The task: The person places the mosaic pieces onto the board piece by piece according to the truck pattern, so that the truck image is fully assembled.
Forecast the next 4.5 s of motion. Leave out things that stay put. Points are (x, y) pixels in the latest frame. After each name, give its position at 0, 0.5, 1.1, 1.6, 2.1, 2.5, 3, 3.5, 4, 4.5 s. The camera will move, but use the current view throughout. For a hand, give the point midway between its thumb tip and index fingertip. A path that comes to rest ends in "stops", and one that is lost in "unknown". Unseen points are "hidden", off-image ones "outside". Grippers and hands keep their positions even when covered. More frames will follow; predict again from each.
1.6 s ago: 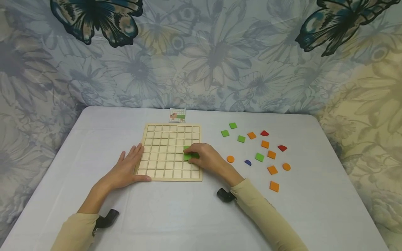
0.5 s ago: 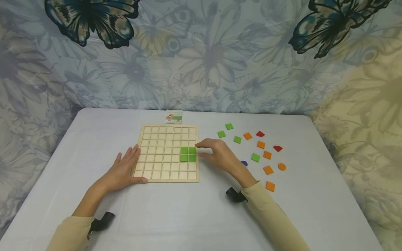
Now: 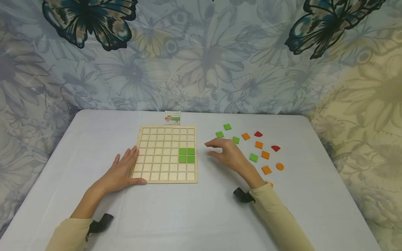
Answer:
green square tile: (254, 158) (254, 158) (254, 158) (254, 158) (254, 158) (254, 158) (253, 156) (249, 154) (243, 152) (233, 150)
right hand: (213, 150) (224, 150) (242, 151) (256, 156) (260, 159) (261, 159) (260, 156) (256, 155) (250, 154) (240, 151)

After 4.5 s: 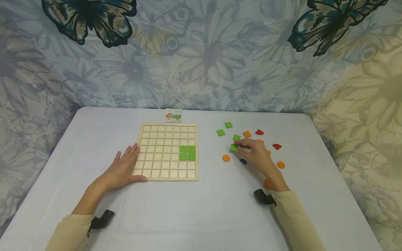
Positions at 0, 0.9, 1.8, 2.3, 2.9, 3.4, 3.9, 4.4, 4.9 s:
green square tile: (234, 148) (213, 147) (192, 150) (183, 149) (176, 148) stops
right hand: (241, 149) (219, 149) (198, 151) (188, 150) (181, 149) (179, 149) (181, 148) (193, 142) (207, 139)

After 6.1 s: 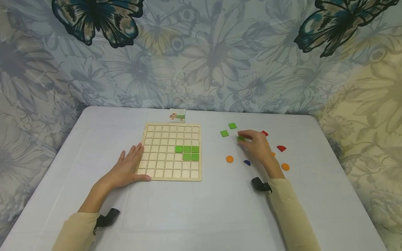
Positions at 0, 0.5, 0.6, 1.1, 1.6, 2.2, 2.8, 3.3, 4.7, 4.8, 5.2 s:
green square tile: (241, 139) (240, 139) (241, 139) (240, 139) (231, 140) (221, 142) (208, 145) (198, 149) (183, 154) (183, 154) (180, 156)
right hand: (244, 138) (248, 139) (247, 139) (247, 139) (238, 140) (227, 143) (214, 146) (204, 150) (187, 155) (187, 155) (184, 157)

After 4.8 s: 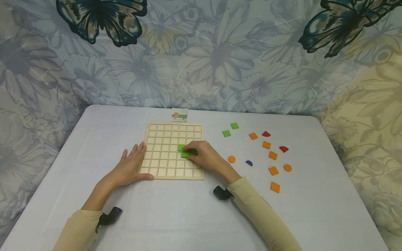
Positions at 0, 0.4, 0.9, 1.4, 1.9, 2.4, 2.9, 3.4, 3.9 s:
right hand: (189, 155) (187, 157) (185, 157) (185, 156) (191, 151) (201, 146) (218, 138) (230, 134) (232, 132)

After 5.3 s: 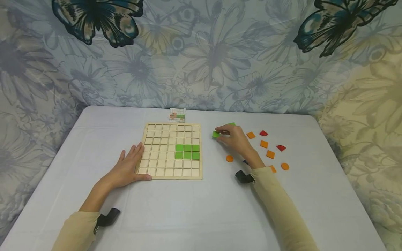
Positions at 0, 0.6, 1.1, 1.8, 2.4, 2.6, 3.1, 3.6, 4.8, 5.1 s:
green square tile: (216, 135) (206, 139) (197, 142) (187, 145) (176, 146) (173, 148) stops
right hand: (222, 135) (211, 139) (202, 142) (192, 145) (180, 147) (177, 148) (175, 148) (175, 148) (198, 132) (205, 131)

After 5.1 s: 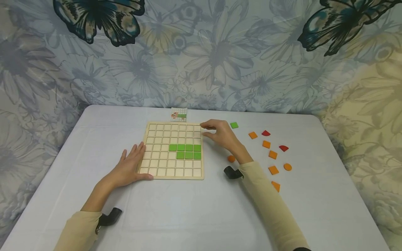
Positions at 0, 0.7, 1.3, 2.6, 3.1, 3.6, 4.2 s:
green square tile: (234, 125) (234, 125) (234, 125) (232, 127) (232, 128) (230, 130) (222, 136)
right hand: (207, 130) (224, 124) (238, 122) (238, 126) (239, 126) (237, 130) (228, 136)

